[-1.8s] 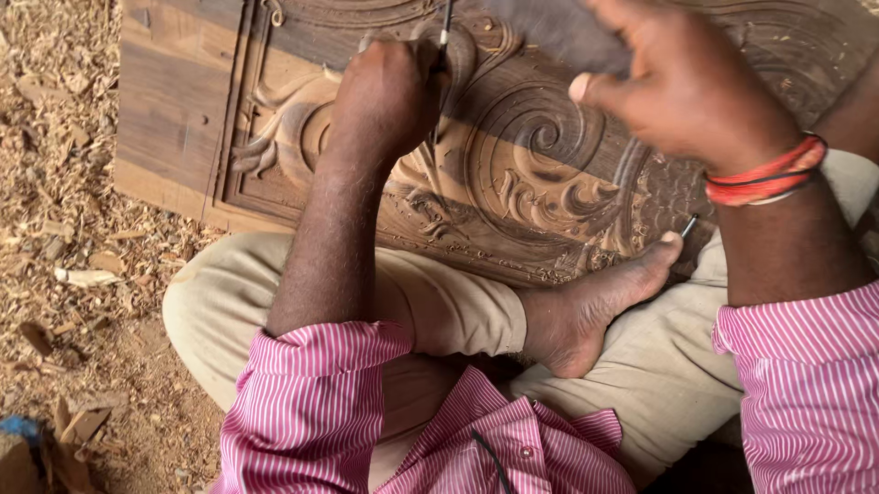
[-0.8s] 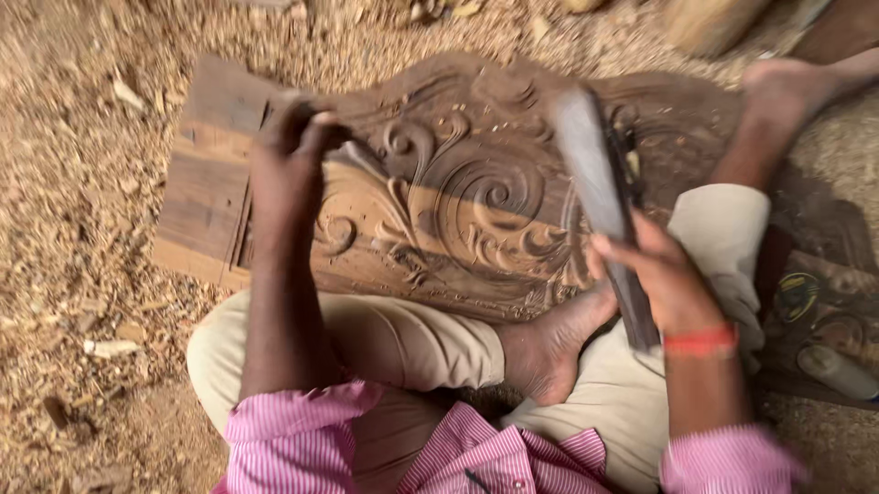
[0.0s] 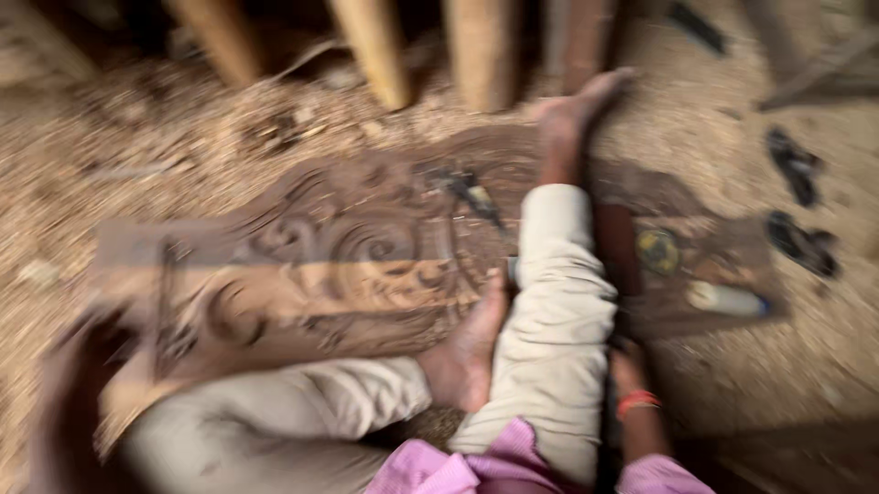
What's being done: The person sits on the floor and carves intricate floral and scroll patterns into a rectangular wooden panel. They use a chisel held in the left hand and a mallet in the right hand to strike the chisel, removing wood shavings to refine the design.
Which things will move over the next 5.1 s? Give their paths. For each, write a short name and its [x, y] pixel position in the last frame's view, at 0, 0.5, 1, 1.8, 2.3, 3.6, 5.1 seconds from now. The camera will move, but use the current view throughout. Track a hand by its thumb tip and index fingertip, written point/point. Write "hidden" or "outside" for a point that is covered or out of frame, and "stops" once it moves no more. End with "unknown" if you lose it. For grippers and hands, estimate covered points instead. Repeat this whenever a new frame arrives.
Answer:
thin metal carving chisel: hidden hidden hidden hidden [48, 344] [70, 339] [234, 196]
dark wooden bar mallet: [627, 315] [631, 329] [634, 343] [622, 369] stops
left hand: [168, 268]/[207, 260] [506, 252]/[600, 309] [179, 328]/[202, 336] [85, 366]/[86, 368] [134, 331]/[149, 332] [507, 281]/[545, 327] [264, 226]/[268, 208]
right hand: [603, 334]/[597, 323] [594, 314]/[582, 304] [603, 309]/[613, 315] [602, 57]/[612, 72] [566, 80]/[602, 99] [536, 100]/[542, 110] [576, 86]/[581, 100]

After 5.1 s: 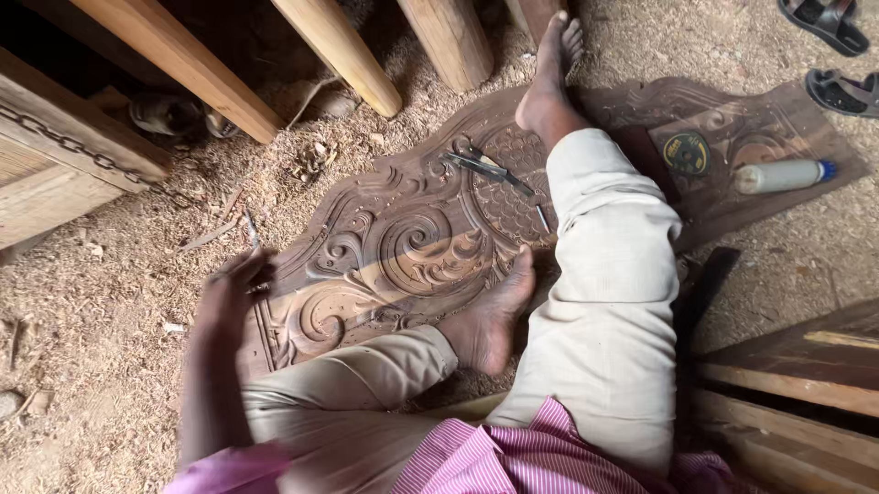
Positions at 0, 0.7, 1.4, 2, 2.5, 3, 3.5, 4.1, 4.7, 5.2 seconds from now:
thin metal carving chisel: [255, 247] [322, 268] [287, 311] [268, 323] [268, 335] [275, 321] [298, 314] [308, 319] [311, 320] [326, 327]
dark wooden bar mallet: [700, 296] [700, 296] [700, 296] [703, 300] [710, 287] [515, 200] [465, 265] [458, 262] [451, 259] [472, 253]
left hand: [286, 265]/[290, 247] [318, 270]/[318, 263] [283, 309]/[287, 301] [252, 327]/[258, 320] [263, 335]/[267, 330] [273, 321]/[269, 319] [296, 314]/[293, 308] [312, 315]/[312, 310] [316, 316]/[314, 309] [319, 322]/[323, 318]
right hand: [561, 8]/[580, 17] [508, 29]/[549, 27] [539, 9]/[575, 16] [674, 292]/[716, 293] [695, 276]/[686, 288] [538, 251]/[534, 237] [480, 288]/[463, 277] [472, 284]/[457, 274] [463, 276]/[460, 278] [478, 276]/[471, 277]

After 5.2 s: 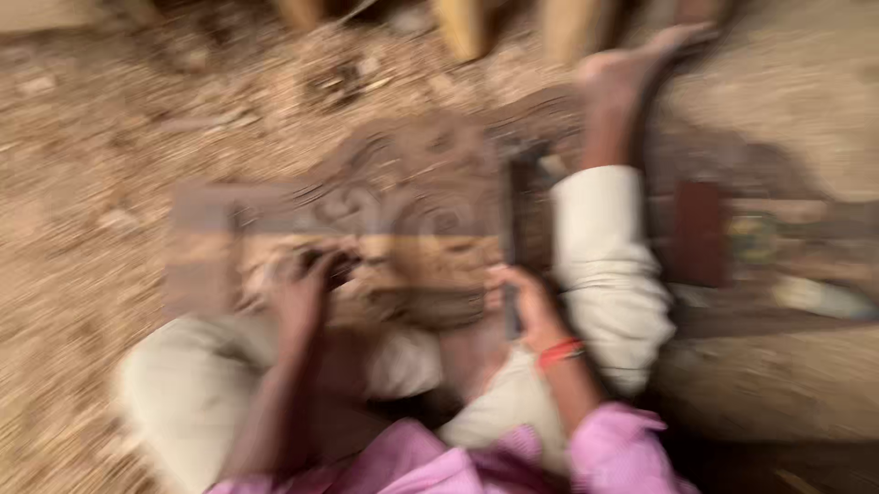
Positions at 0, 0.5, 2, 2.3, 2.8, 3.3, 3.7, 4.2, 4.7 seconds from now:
thin metal carving chisel: [334, 261] hidden [275, 242] [274, 238] [311, 242] [286, 228] [291, 218] hidden hidden
dark wooden bar mallet: [510, 247] [504, 236] [489, 238] [474, 249] [482, 256] [458, 252] [419, 238] [184, 181] [195, 165]
left hand: [330, 253]/[333, 250] [610, 64]/[662, 68] [284, 236]/[279, 229] [281, 234]/[276, 227] [317, 243]/[302, 231] [293, 219]/[283, 221] [297, 211]/[295, 206] [315, 209]/[308, 205] [303, 205]/[302, 203]
right hand: [500, 270]/[491, 268] [474, 276]/[474, 293] [478, 266]/[481, 257] [468, 265]/[471, 263] [467, 276]/[474, 269] [452, 276]/[459, 273] [424, 271]/[433, 261] [260, 201]/[205, 164] [268, 185]/[209, 171]

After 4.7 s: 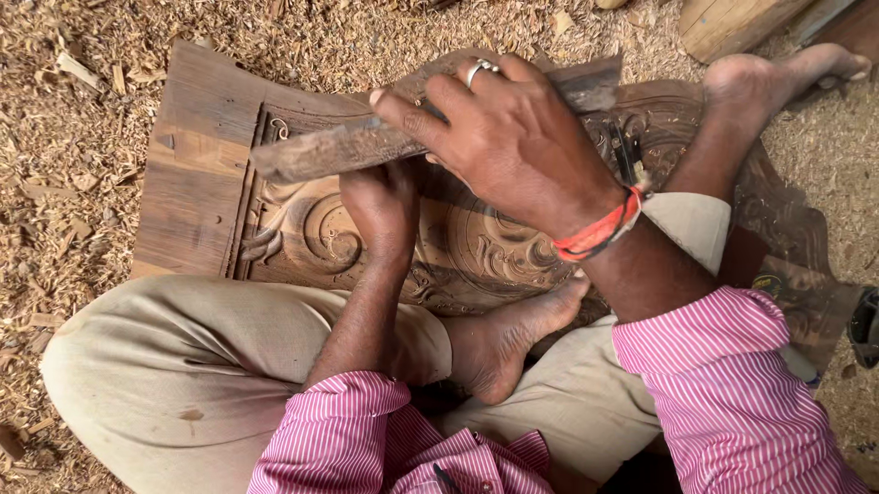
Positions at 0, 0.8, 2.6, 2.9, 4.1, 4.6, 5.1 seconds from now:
thin metal carving chisel: hidden hidden [401, 122] [399, 113] [373, 173] [380, 174] [382, 173]
dark wooden bar mallet: [433, 121] [418, 129] [454, 94] [489, 99] [525, 267] [519, 259] [519, 257]
left hand: [391, 149]/[385, 142] [394, 154]/[388, 154] [397, 126]/[387, 120] [407, 129]/[398, 112] [395, 166]/[374, 162] [393, 168]/[391, 160] [395, 168]/[397, 162]
right hand: [431, 148]/[375, 92] [432, 163]/[397, 83] [442, 119]/[454, 83] [467, 123]/[485, 77] [518, 283]/[508, 271] [511, 274]/[503, 266] [509, 272]/[503, 266]

